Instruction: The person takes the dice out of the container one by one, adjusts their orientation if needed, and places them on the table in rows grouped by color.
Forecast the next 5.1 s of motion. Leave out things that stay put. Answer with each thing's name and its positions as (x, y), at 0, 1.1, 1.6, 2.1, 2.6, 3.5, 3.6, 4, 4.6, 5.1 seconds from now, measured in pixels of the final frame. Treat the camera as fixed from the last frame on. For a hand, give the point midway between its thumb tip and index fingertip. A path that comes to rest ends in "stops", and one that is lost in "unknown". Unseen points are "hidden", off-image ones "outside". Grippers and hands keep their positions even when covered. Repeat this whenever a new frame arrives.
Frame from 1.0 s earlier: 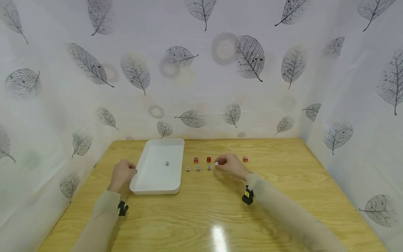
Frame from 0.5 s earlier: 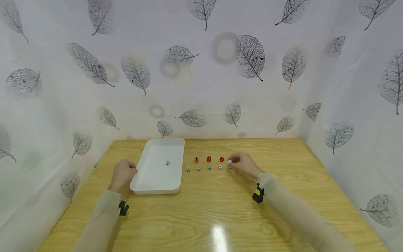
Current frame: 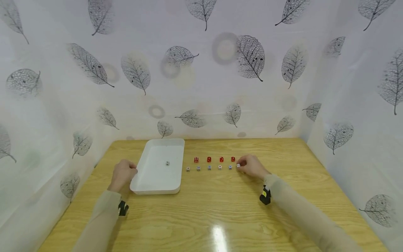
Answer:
right hand: (236, 167) (238, 168) (238, 164) (226, 163) (201, 166) (174, 161) (172, 162) (169, 163) (167, 163) (166, 169)

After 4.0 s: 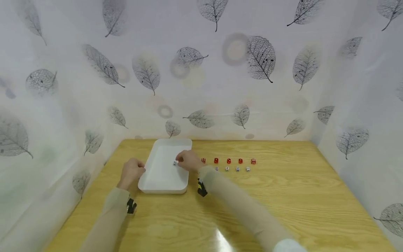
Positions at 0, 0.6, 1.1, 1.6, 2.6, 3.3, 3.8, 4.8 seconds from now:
small white die: (175, 163) (175, 162) (174, 162) (173, 163) (195, 167) (221, 169) (232, 166) (249, 163)
right hand: (176, 163) (174, 163) (173, 169) (172, 165) (192, 168) (219, 170) (230, 168) (247, 164)

